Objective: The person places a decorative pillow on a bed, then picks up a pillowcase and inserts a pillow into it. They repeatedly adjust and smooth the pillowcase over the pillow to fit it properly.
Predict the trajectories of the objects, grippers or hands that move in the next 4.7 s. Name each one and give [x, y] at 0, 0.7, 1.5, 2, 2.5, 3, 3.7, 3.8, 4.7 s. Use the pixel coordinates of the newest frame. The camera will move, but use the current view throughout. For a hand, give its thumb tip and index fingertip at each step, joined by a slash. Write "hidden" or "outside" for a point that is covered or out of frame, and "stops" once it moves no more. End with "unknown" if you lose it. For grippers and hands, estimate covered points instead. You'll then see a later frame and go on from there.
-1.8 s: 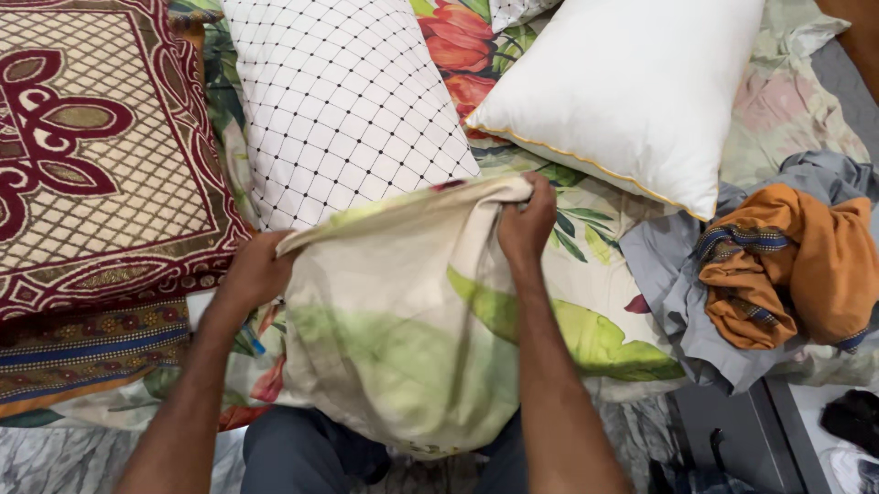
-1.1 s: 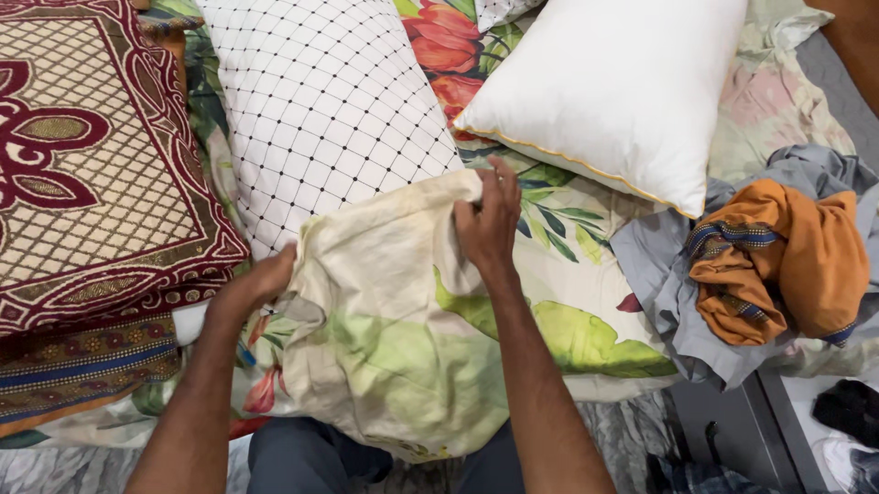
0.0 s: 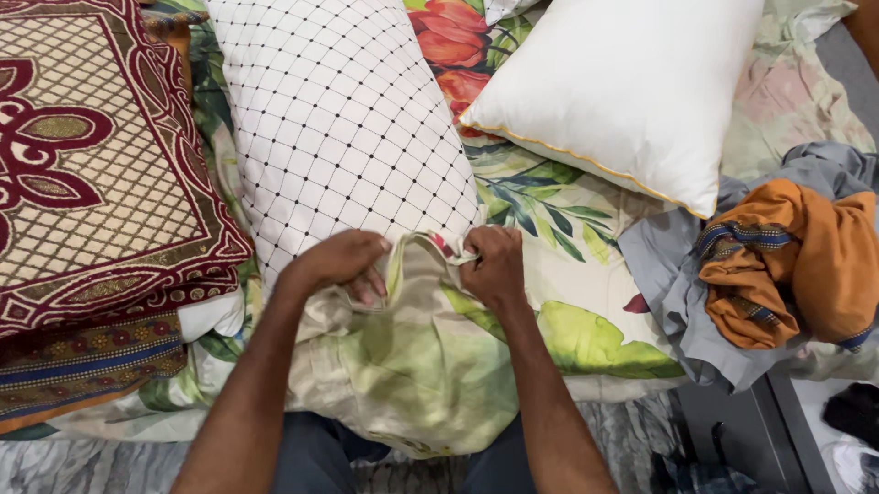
cream floral pillowcase: [409, 350] [419, 357] [421, 350] [423, 348] [425, 348] [428, 353] [432, 356] [432, 355] [424, 359]
white diamond-patterned pillow: [343, 121] [343, 121] [332, 128] [332, 114] [328, 117] [326, 120] [328, 121] stops
left hand: [384, 247]/[388, 266] [402, 315]/[389, 291] [376, 242]/[382, 223] [376, 229]/[375, 206] [375, 235]/[378, 212] [367, 232]/[373, 205] [366, 229]/[366, 203] [366, 231]/[366, 205] [343, 258]/[348, 226]
right hand: [471, 256]/[473, 251] [466, 272]/[473, 270] [475, 263]/[467, 254] [472, 271]/[474, 243] [476, 290]/[465, 247] [467, 313]/[478, 318] [480, 312]/[486, 247] [486, 308]/[491, 239] [472, 245]/[499, 198]

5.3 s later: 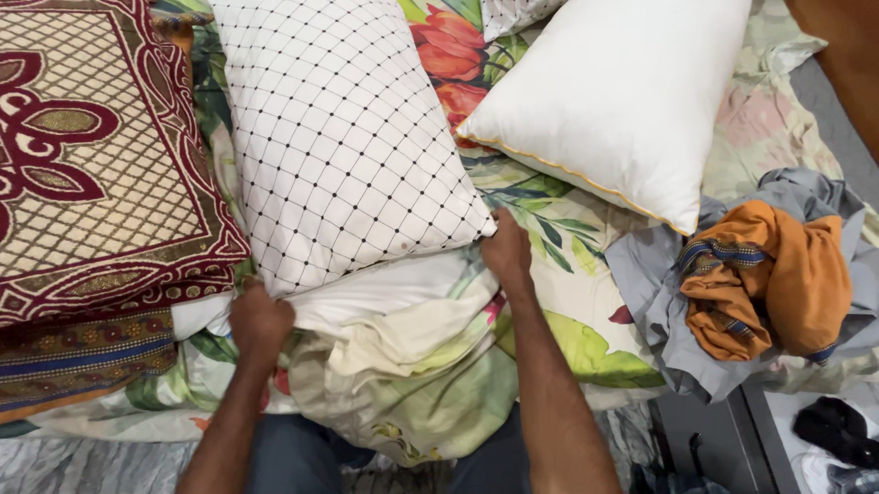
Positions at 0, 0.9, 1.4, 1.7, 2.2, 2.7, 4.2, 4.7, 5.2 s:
cream floral pillowcase: [408, 357] [387, 358] [389, 381] [377, 366] [377, 360] [380, 371] [405, 344] [392, 305] [398, 314]
white diamond-patterned pillow: [343, 130] [343, 130] [343, 130] [343, 130] [340, 130] [352, 160] [347, 134] [347, 134] [343, 128]
left hand: [281, 302]/[258, 289] [261, 289]/[253, 277] [256, 290]/[248, 279] [259, 284]/[250, 280] [261, 281]/[253, 281] [246, 241]/[235, 245] [365, 260]/[352, 247] [250, 176]/[253, 178] [281, 216]/[275, 210]
right hand: [487, 231]/[490, 215] [452, 230]/[463, 222] [330, 367]/[323, 367] [377, 271]/[393, 270] [394, 221]/[401, 209] [418, 273]/[420, 251] [484, 182]/[498, 189] [489, 179]/[491, 190] [468, 201]/[475, 211]

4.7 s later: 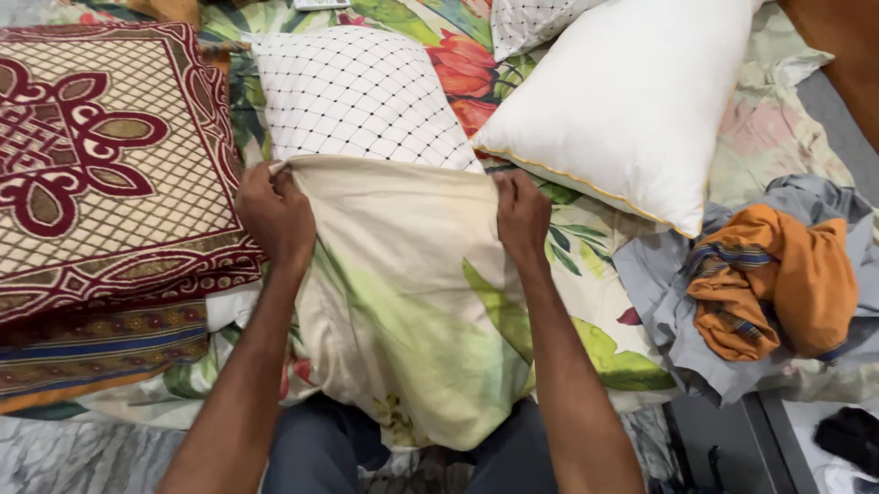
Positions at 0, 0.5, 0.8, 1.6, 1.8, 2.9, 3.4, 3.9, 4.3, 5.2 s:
cream floral pillowcase: [412, 295] [418, 310] [419, 297] [443, 320] [445, 319] [421, 304] [434, 316] [413, 308] [425, 313] [420, 321]
white diamond-patterned pillow: [364, 123] [366, 135] [372, 121] [371, 136] [371, 136] [371, 136] [371, 136] [369, 142] stops
left hand: [287, 180]/[290, 181] [312, 220]/[307, 215] [315, 224]/[313, 227] [326, 264]/[324, 255] [302, 251]/[301, 229] [311, 209]/[309, 208] [349, 213]/[317, 190] [294, 280]/[296, 254] [343, 249]/[314, 253] [294, 278]/[302, 280]
right hand: [499, 179]/[502, 189] [482, 203]/[489, 213] [468, 174]/[470, 189] [321, 257]/[326, 252] [316, 259]/[318, 246] [511, 204]/[516, 208] [525, 239]/[520, 239] [496, 180]/[502, 190] [507, 196]/[518, 208] [508, 205]/[507, 214]

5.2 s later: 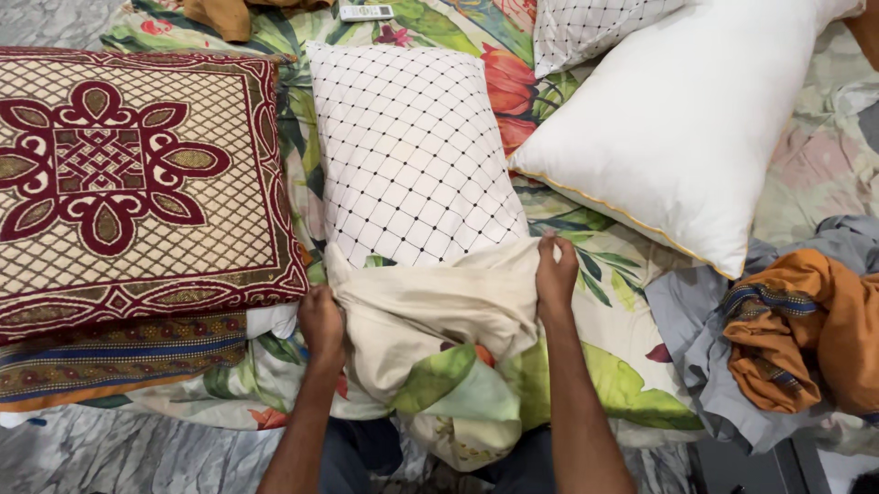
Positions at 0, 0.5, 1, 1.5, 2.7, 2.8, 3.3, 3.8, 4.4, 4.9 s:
cream floral pillowcase: [446, 343] [449, 335] [451, 363] [438, 373] [451, 356] [464, 347] [455, 366] [417, 341] [444, 330] [437, 245]
white diamond-patterned pillow: [416, 165] [422, 168] [417, 181] [420, 185] [420, 185] [420, 185] [418, 191] [377, 137] [412, 135] [326, 155]
left hand: [324, 288]/[331, 289] [356, 251]/[363, 243] [350, 274]/[334, 280] [318, 274]/[325, 283] [360, 258]/[337, 252] [362, 253]/[338, 249] [358, 255]/[353, 260] [302, 258]/[309, 249] [450, 208]/[432, 199] [402, 27]/[386, 52]
right hand: [547, 231]/[544, 239] [530, 257]/[527, 242] [537, 269]/[578, 260] [413, 315]/[420, 299] [526, 303]/[551, 288] [531, 278]/[559, 270] [540, 251]/[525, 264] [370, 205]/[412, 182] [522, 200]/[469, 193] [517, 356]/[504, 344]

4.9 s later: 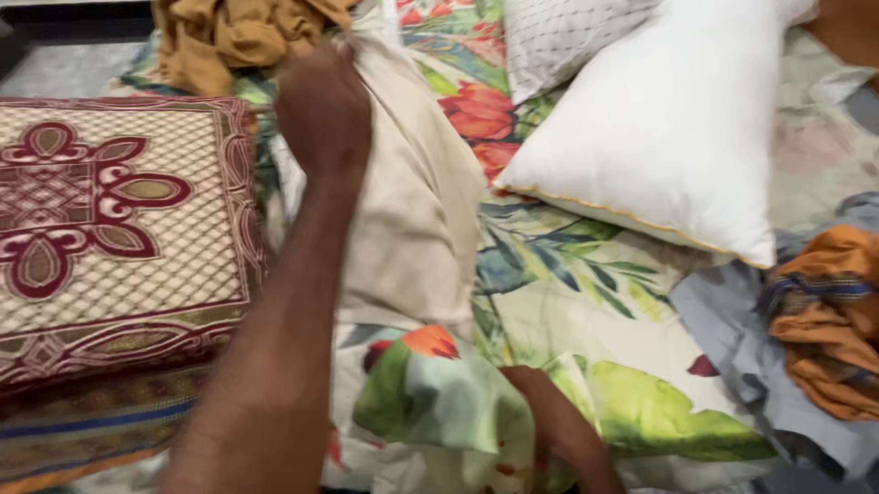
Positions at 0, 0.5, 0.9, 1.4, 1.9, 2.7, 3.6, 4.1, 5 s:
cream floral pillowcase: [412, 268] [454, 283] [482, 311] [479, 312] [496, 323] [484, 337] [468, 331] [462, 319] [453, 384]
white diamond-patterned pillow: [288, 185] [319, 134] [399, 164] [405, 165] [389, 127] [389, 164] [393, 166] [382, 154] [396, 208]
left hand: [346, 45]/[336, 73] [399, 60]/[390, 77] [472, 213]/[444, 188] [372, 258]/[366, 260] [233, 131]/[267, 128] [358, 311]/[355, 301] [353, 256]/[344, 245] [328, 245]/[315, 248] [311, 270]/[315, 277]
right hand: [517, 385]/[502, 373] [623, 361]/[613, 346] [495, 339]/[546, 294] [526, 285]/[547, 268] [617, 246]/[632, 245] [555, 279]/[576, 275] [507, 291]/[526, 267] [519, 207]/[532, 215] [518, 272]/[532, 287]

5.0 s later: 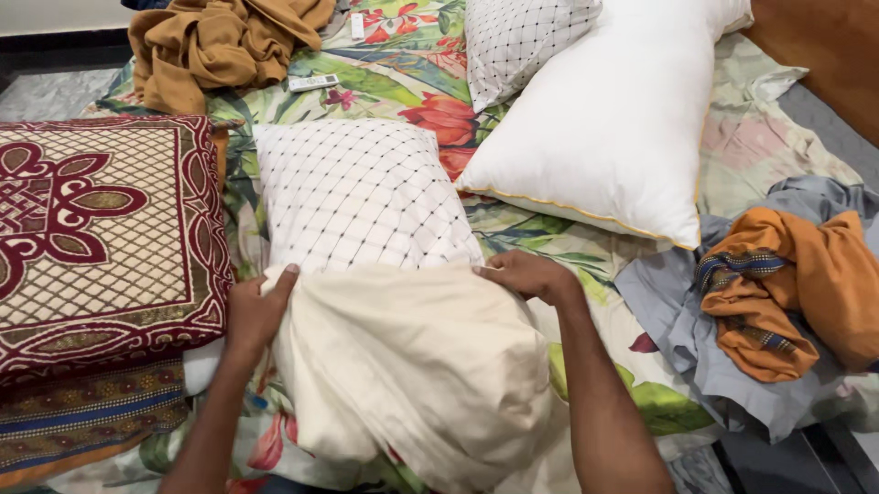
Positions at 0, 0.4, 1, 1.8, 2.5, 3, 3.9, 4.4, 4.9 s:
cream floral pillowcase: [419, 364] [421, 331] [410, 353] [394, 353] [410, 349] [418, 342] [413, 393] stops
white diamond-patterned pillow: [364, 209] [364, 180] [362, 202] [352, 188] [357, 193] [355, 190] [359, 221] stops
left hand: [288, 266]/[293, 275] [253, 195]/[272, 207] [280, 275]/[274, 284] [271, 307]/[273, 310] [290, 281]/[278, 277] [293, 278]/[284, 283] [305, 261]/[286, 257] [364, 253]/[350, 279] [357, 254]/[347, 280]
right hand: [480, 263]/[495, 277] [501, 217]/[512, 225] [470, 233]/[468, 245] [414, 225]/[432, 216] [480, 260]/[478, 253] [474, 212]/[485, 225] [410, 243]/[439, 205] [415, 249]/[435, 266] [398, 298]/[421, 277]

